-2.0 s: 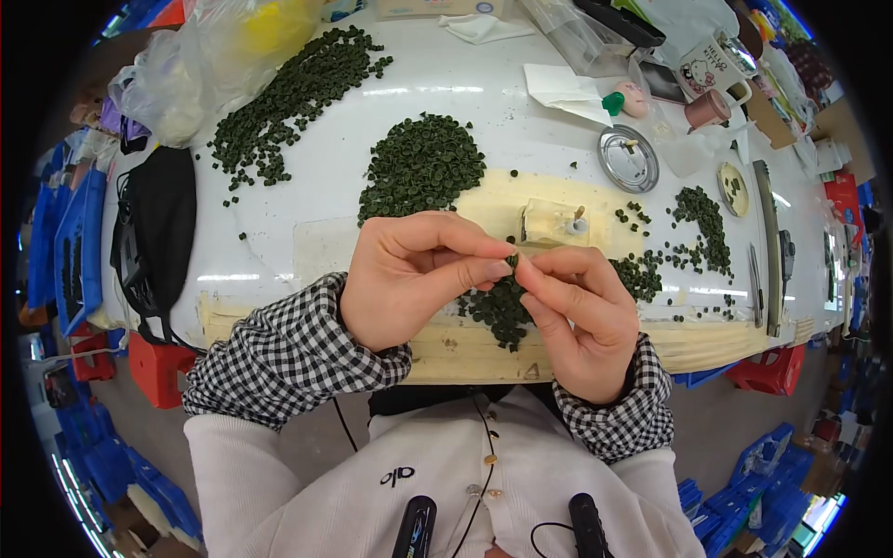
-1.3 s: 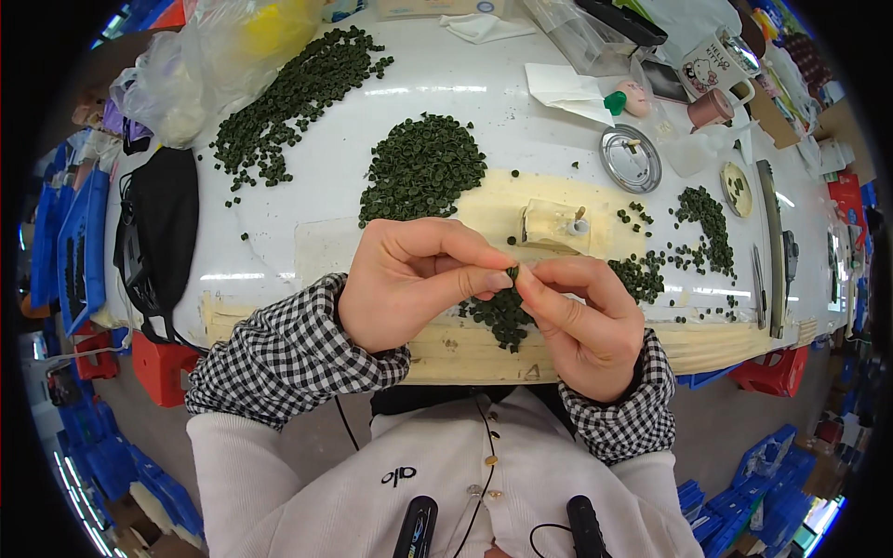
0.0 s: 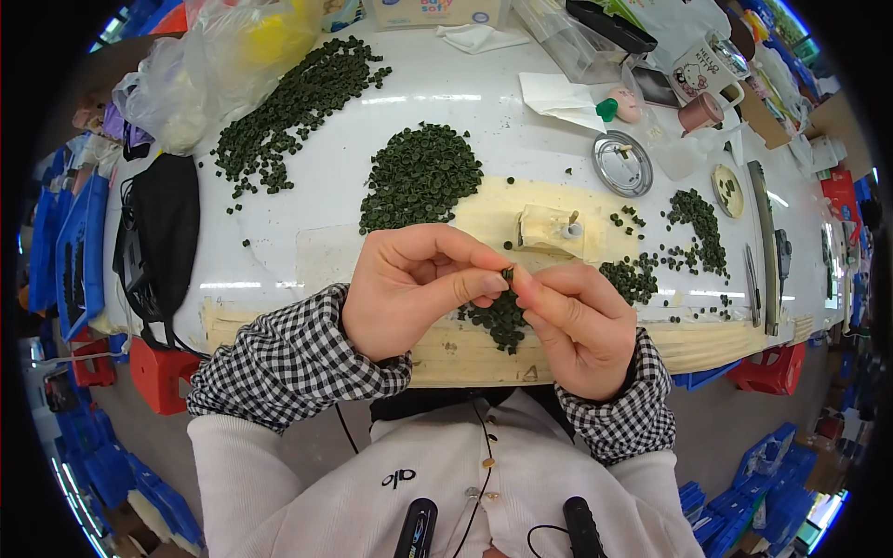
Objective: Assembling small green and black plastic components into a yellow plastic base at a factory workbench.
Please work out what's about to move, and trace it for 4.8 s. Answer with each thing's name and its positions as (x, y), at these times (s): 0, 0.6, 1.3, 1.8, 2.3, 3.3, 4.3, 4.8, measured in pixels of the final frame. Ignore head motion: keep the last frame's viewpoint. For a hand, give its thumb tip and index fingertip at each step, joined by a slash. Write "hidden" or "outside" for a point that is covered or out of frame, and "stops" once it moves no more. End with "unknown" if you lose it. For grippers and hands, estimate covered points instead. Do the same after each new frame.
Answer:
right hand: (523, 313)/(515, 272) (583, 220)/(587, 202) (566, 257)/(559, 240) (562, 257)/(559, 245) (588, 216)/(602, 209) (529, 305)/(511, 261) stops

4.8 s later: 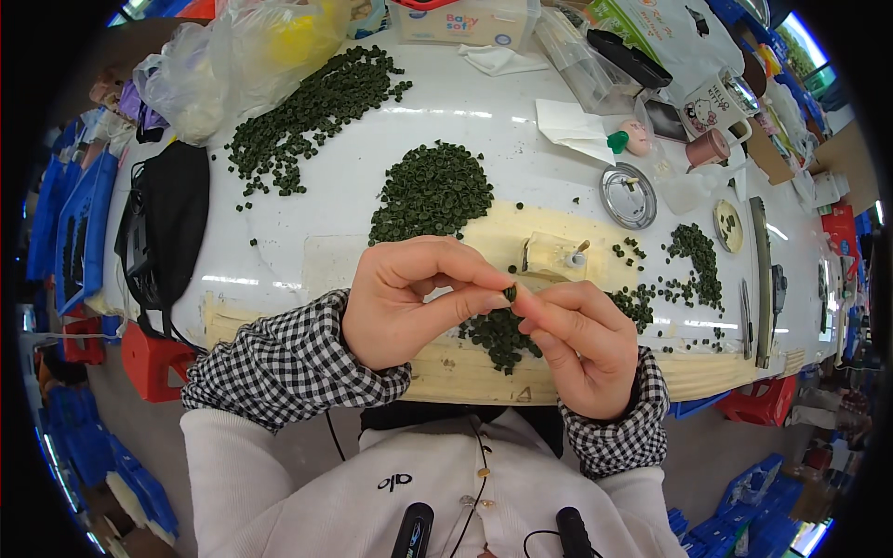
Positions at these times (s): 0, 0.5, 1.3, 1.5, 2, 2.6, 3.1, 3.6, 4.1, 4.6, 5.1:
left hand: (485, 304)/(500, 284) (490, 314)/(495, 289) (480, 295)/(503, 273) (479, 293)/(504, 274) (478, 290)/(500, 271) (484, 307)/(514, 267) (485, 301)/(515, 265) (486, 302)/(514, 266) (485, 299)/(512, 266) (481, 304)/(503, 276) unknown

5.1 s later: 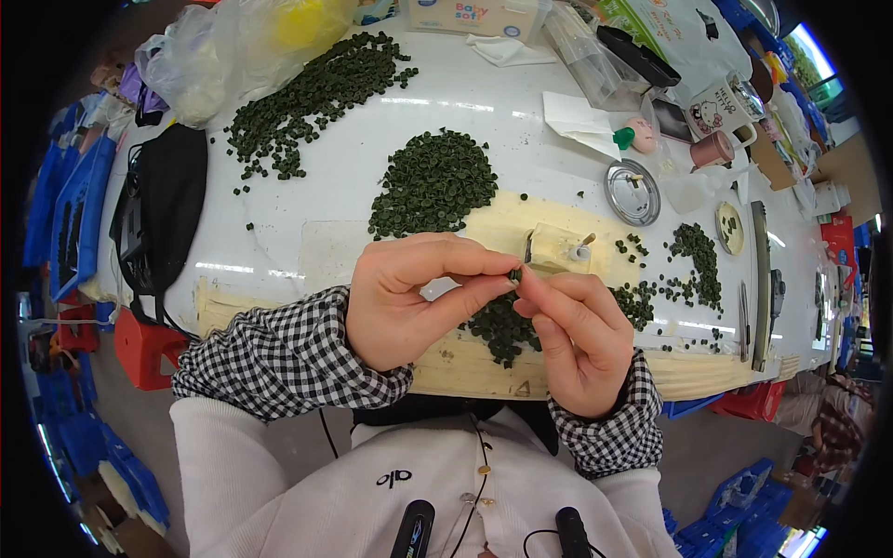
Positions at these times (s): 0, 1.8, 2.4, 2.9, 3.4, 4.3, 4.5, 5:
small dark green plastic component: (515, 275) hidden (513, 255) (511, 255) hidden hidden hidden hidden

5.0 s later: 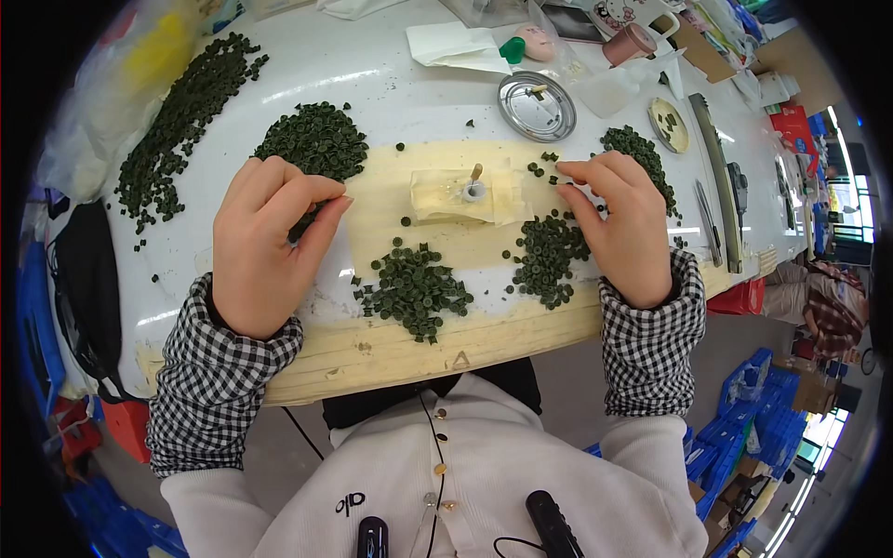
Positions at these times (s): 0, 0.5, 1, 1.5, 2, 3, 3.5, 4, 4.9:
small dark green plastic cone: hidden (402, 282) (423, 277) stops
small dark green plastic disc: hidden (510, 277) (437, 271) (435, 272) (430, 283) (428, 278) stops
left hand: (328, 202)/(325, 189) (379, 289)/(390, 271) (388, 297)/(407, 277) unknown
right hand: (573, 191)/(575, 174) (509, 285)/(505, 255) (442, 292)/(430, 256) (440, 294)/(427, 255) (438, 299)/(421, 267) (438, 294)/(426, 270) stops

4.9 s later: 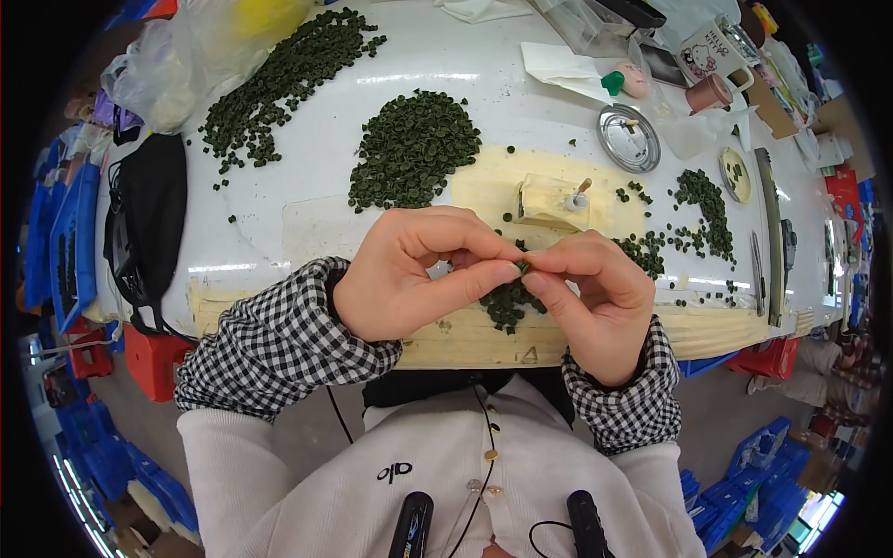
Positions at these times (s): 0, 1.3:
small dark green plastic cone: (519, 268) (506, 239)
small dark green plastic disc: (523, 266) (509, 236)
left hand: (492, 277)/(507, 267) (486, 222)/(515, 240)
right hand: (531, 283)/(531, 258) (547, 275)/(547, 249)

